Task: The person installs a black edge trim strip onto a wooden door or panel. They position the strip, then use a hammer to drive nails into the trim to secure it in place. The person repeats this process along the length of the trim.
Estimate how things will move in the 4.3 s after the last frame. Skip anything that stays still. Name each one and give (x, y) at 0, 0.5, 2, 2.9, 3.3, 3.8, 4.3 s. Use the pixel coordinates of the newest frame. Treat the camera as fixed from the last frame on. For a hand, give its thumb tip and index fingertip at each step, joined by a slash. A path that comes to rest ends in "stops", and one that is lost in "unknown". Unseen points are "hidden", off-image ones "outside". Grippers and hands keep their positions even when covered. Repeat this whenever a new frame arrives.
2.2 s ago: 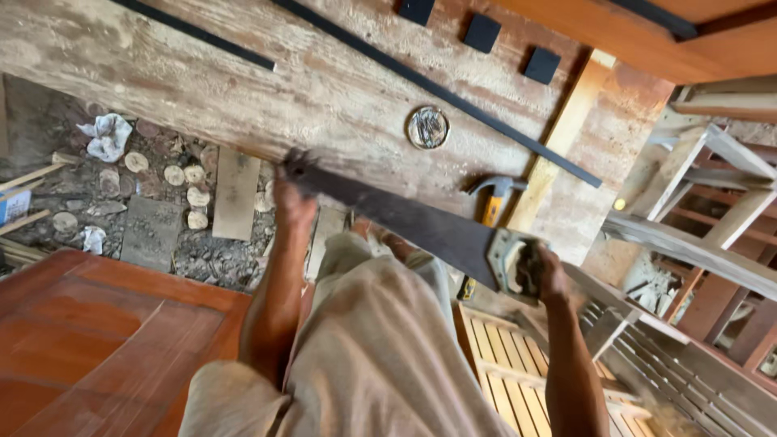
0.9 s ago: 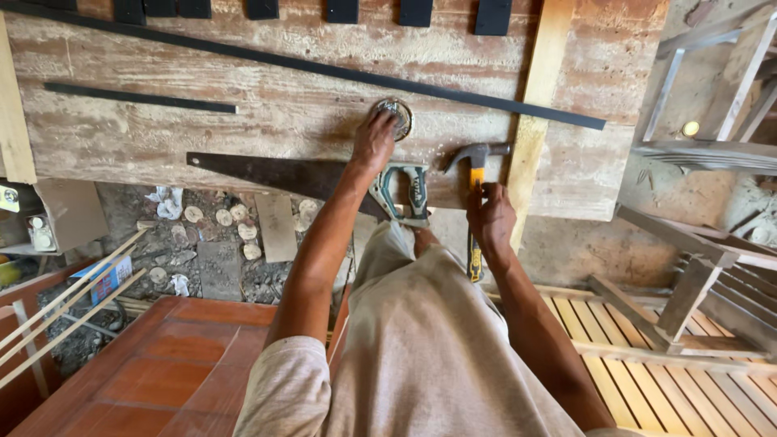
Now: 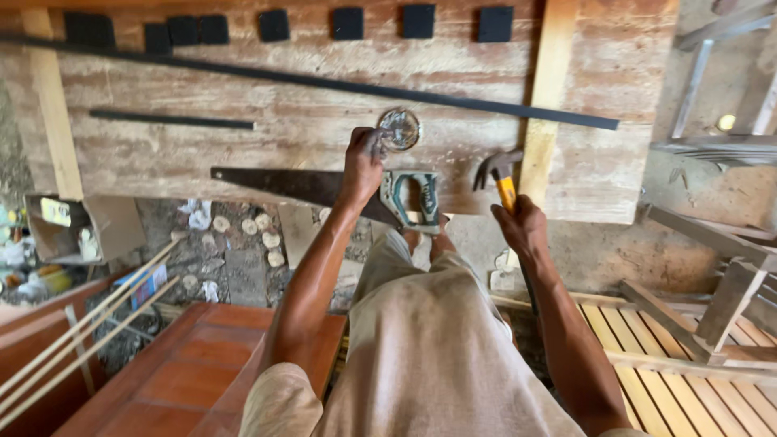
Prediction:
claw hammer with yellow and black handle: (511, 206) (398, 185) (113, 158) stops
long black trim strip: (297, 80) (297, 80) (156, 60) (66, 115) (113, 97) (119, 95) (64, 91)
left hand: (376, 146)/(383, 134) (344, 258)/(341, 248) (127, 280)/(133, 279) (0, 103)/outside (50, 97)/(49, 94) (55, 92)/(56, 89) (62, 103)/(62, 99)
right hand: (494, 205)/(507, 210) (390, 174)/(403, 175) (144, 69)/(134, 48) (197, 121)/(191, 117) (254, 101)/(249, 93) (270, 98)/(261, 81) (211, 133)/(207, 134)

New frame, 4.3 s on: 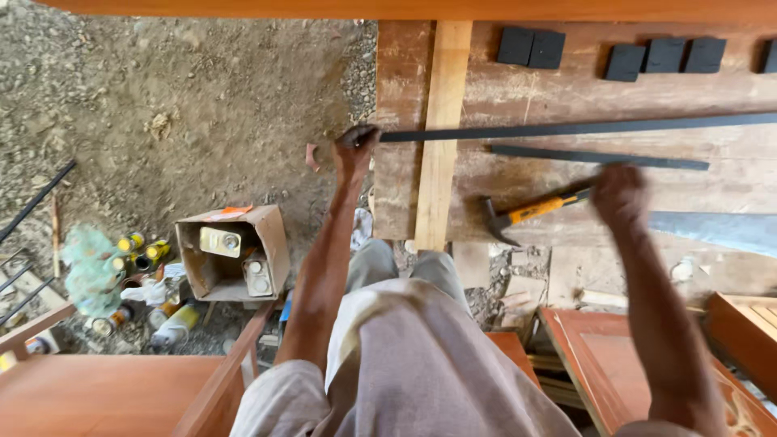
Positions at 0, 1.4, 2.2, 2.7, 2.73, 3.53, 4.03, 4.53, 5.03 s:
claw hammer with yellow and black handle: (556, 204) (556, 204) (556, 204) (556, 204) (556, 204) (557, 219) (561, 228) (492, 289) (480, 230)
long black trim strip: (583, 127) (552, 136) (552, 136) (547, 142) (545, 142) hidden hidden hidden (541, 144)
left hand: (382, 124)/(381, 119) (418, 199)/(417, 186) (418, 200)/(431, 190) (389, 146)/(392, 139) (389, 146)/(391, 140) unknown
right hand: (601, 166)/(598, 168) (432, 200)/(426, 200) (440, 197)/(442, 193) (475, 150)/(472, 134) (476, 148)/(473, 133) (555, 233)/(557, 217) (556, 232)/(561, 229) (497, 298)/(494, 299) (474, 243)/(493, 223)

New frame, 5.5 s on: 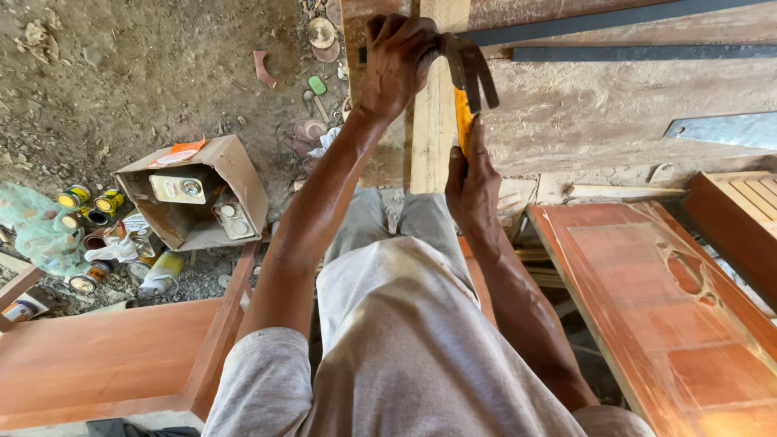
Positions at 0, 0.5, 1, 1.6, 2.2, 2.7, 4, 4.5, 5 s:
claw hammer with yellow and black handle: (469, 136) (473, 135) (476, 135) (477, 145) (477, 131) (550, 163) (572, 143) stops
long black trim strip: (565, 24) (564, 27) (562, 27) (566, 30) (586, 20) (659, 2) outside (569, 18) (554, 10)
left hand: (455, 37)/(444, 35) (453, 41)/(443, 40) (456, 39)/(445, 39) (453, 53)/(449, 19) (455, 39)/(451, 7) (421, 47)/(420, 25) (382, 53)/(374, 29) (341, 58)/(339, 40) (326, 55)/(328, 23)
right hand: (461, 151)/(483, 120) (465, 151)/(489, 119) (461, 149)/(488, 119) (464, 154)/(493, 126) (462, 142)/(488, 110) (534, 163)/(552, 147) outside unknown

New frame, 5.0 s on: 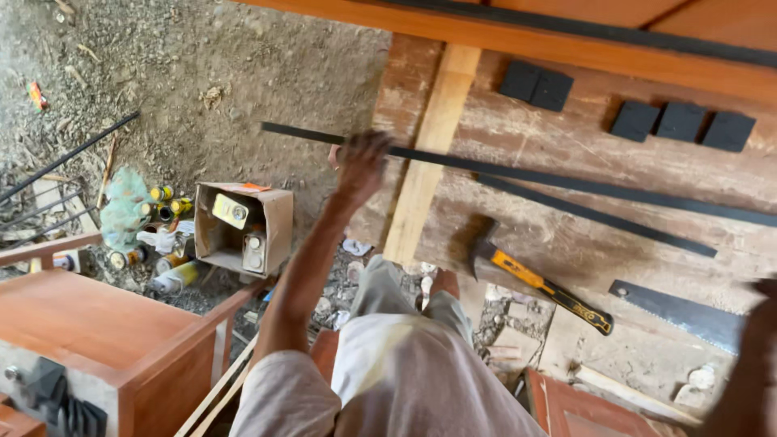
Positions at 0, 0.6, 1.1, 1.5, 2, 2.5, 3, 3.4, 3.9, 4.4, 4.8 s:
long black trim strip: (534, 177) (490, 84) (460, 4) outside (515, 9) (509, 95) (515, 178) (500, 175) (482, 176) stops
left hand: (381, 159)/(389, 141) (366, 60)/(379, 41) outside outside (441, 1)/outside (452, 91)/(441, 79) (448, 171)/(439, 165) (448, 169)/(440, 162) (451, 175)/(440, 166) (451, 180)/(440, 171) (448, 180)/(438, 173)
right hand: (763, 268)/(753, 269) (724, 126)/(698, 112) (745, 32)/(714, 28) outside (744, 15)/(715, 15) (723, 104)/(700, 114) (615, 171)/(613, 182) (480, 186)/(480, 184) (455, 190)/(454, 186) (442, 213)/(444, 212) (436, 222)/(440, 218)

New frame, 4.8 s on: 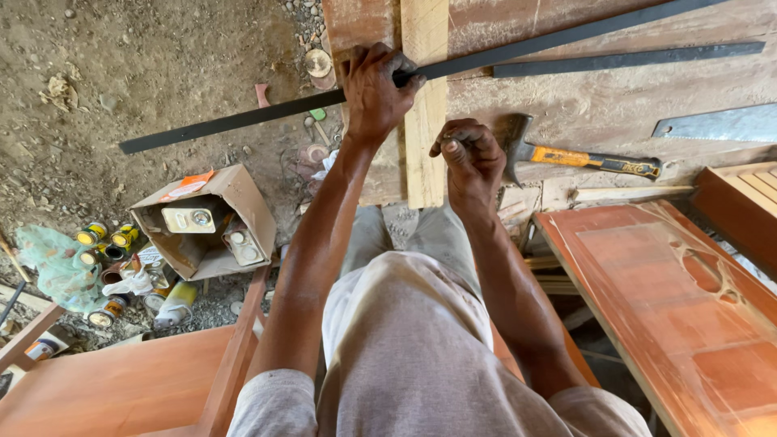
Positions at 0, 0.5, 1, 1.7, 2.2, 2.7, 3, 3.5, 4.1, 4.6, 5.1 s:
long black trim strip: (461, 63) (460, 61) (463, 63) (454, 66) (449, 68) (449, 67) (439, 72) (436, 74) (436, 72) (445, 69) (453, 67)
right hand: (450, 144)/(452, 136) (441, 98)/(438, 87) (437, 119)/(457, 106) (439, 101)/(443, 96) (460, 105)/(460, 93) (441, 84)/(440, 76) (437, 70)/(435, 66) (431, 69)/(430, 64) (429, 67)/(428, 63) (427, 77)/(427, 69) (544, 152)/(560, 139)

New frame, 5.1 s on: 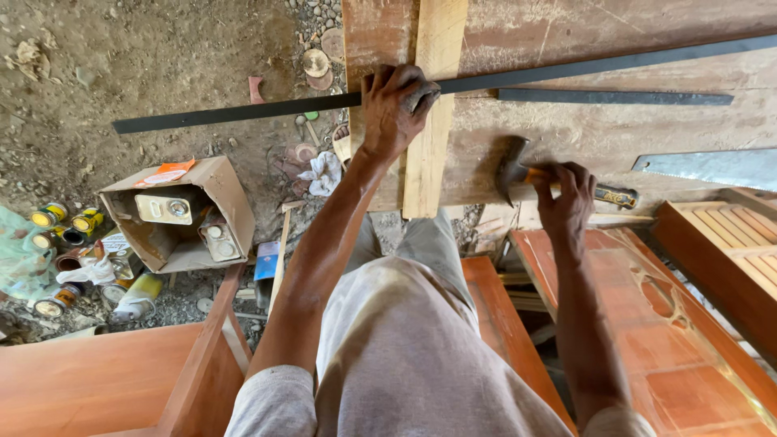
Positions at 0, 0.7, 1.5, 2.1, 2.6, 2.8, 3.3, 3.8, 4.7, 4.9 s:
claw hammer with yellow and black handle: (565, 182) (511, 211) (464, 170) (467, 168) (475, 175) (462, 168) (478, 181) (475, 175) (496, 193) (506, 205)
left hand: (440, 91)/(431, 89) (436, 91)/(429, 91) (439, 89)/(431, 89) (444, 92)/(434, 90) (446, 92)/(433, 91) (446, 91)/(432, 91) (451, 98)/(433, 77) (446, 94)/(441, 80) (449, 91)/(446, 74) (444, 91)/(448, 77)
right hand: (536, 173)/(551, 163) (508, 217)/(514, 204) (464, 174)/(472, 150) (466, 174)/(478, 143) (470, 184)/(475, 166) (464, 179)/(463, 166) (475, 185)/(482, 163) (473, 181)/(485, 154) (496, 198)/(503, 178) (498, 207)/(508, 192)

